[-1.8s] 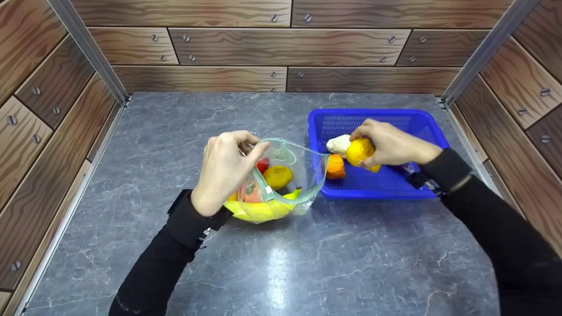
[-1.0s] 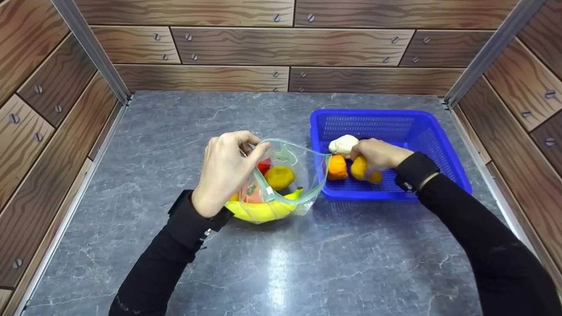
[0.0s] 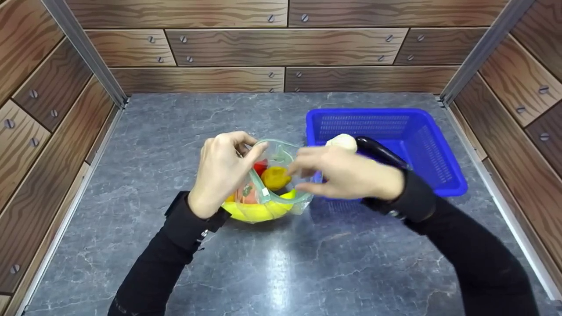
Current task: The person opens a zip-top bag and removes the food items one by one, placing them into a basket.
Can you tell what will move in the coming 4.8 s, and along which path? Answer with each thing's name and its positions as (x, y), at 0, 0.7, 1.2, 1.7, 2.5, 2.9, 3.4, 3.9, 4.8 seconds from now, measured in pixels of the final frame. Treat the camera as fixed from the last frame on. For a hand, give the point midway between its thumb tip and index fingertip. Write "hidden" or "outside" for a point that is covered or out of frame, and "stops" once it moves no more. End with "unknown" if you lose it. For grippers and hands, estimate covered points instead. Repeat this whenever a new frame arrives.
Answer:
yellow banana: (258, 211) (253, 212) (249, 212) (252, 197) (357, 160) (387, 139) (399, 144) (401, 153) (395, 163)
pinkish-red apple: (249, 194) (249, 197) (248, 195) (250, 209) (250, 203) stops
right hand: (301, 186) (271, 204) (277, 210) (290, 191) (377, 170) (406, 150) (418, 154) (418, 162) (361, 152)

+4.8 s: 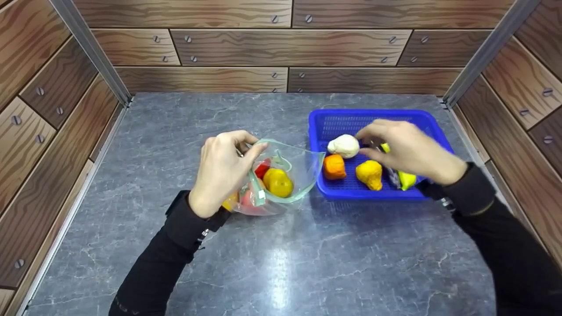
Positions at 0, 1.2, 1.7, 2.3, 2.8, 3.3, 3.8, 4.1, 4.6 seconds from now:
clear zip-top bag with green trim: (278, 177) (271, 177) (269, 180) (270, 178) (263, 176) (274, 177) stops
pinkish-red apple: (252, 202) (250, 202) (251, 205) (252, 200) (287, 190) (348, 170) (360, 168) (353, 173) (344, 177)
greenish-yellow round fruit: (278, 183) hidden (273, 176) (269, 180) (265, 183) (274, 187) stops

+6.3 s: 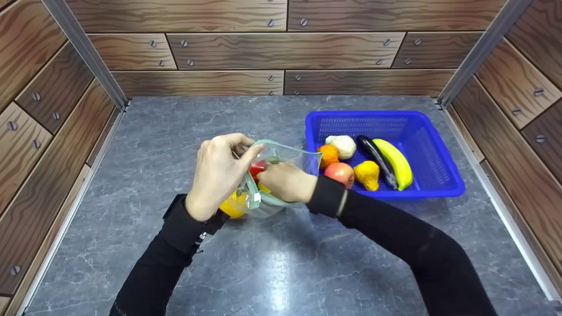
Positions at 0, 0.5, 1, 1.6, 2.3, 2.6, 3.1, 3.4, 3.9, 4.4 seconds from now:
greenish-yellow round fruit: (265, 188) hidden hidden (262, 180) (342, 160) (361, 141) (362, 146) (362, 148) (358, 165) (358, 165)

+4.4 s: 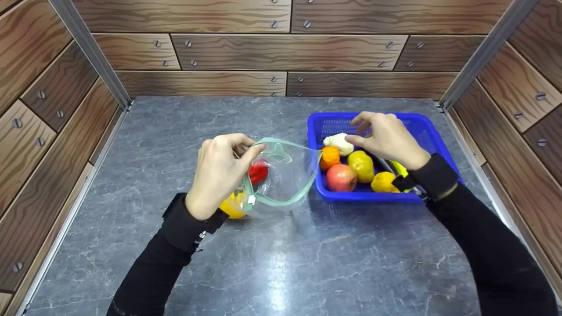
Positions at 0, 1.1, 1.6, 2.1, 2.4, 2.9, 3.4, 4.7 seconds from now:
clear zip-top bag with green trim: (276, 176) (269, 177) (265, 184) (264, 180) (264, 180) (272, 178) stops
round yellow-orange orange: (234, 205) (233, 206) (230, 209) (238, 199) (263, 185) (326, 168) (392, 126) (401, 141)

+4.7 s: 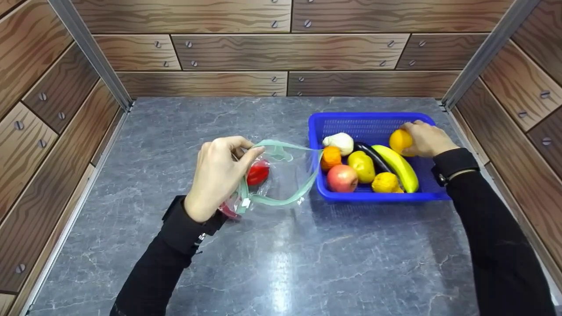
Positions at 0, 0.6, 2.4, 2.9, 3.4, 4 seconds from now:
clear zip-top bag with green trim: (275, 178) (276, 178) (265, 181) (263, 181) (265, 181) (260, 177)
red bell pepper: (257, 174) (258, 175) hidden hidden (251, 181) (286, 179)
right hand: (405, 145) (381, 131) unknown

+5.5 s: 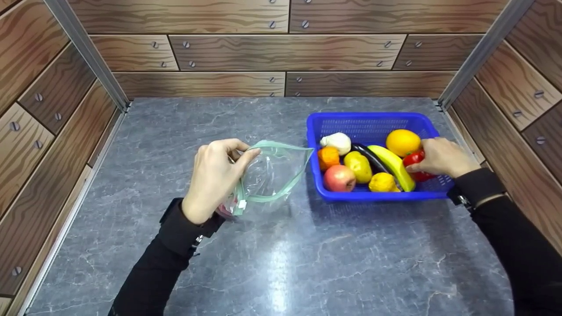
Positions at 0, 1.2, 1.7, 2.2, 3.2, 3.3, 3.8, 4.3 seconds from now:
clear zip-top bag with green trim: (268, 176) (270, 176) (265, 175) (264, 187) (256, 180) (255, 176) (249, 168) (237, 156)
dark red round fruit: (225, 210) (226, 210) (227, 210) (226, 212) (245, 184) (248, 181) (279, 185) (355, 143)
left hand: (266, 157) (268, 157) (267, 157) (269, 162) (266, 166) (265, 165) (262, 166) (261, 172)
right hand: (418, 165) (327, 172) (267, 191) (236, 197) (253, 190) (255, 187) (281, 194) (350, 151)

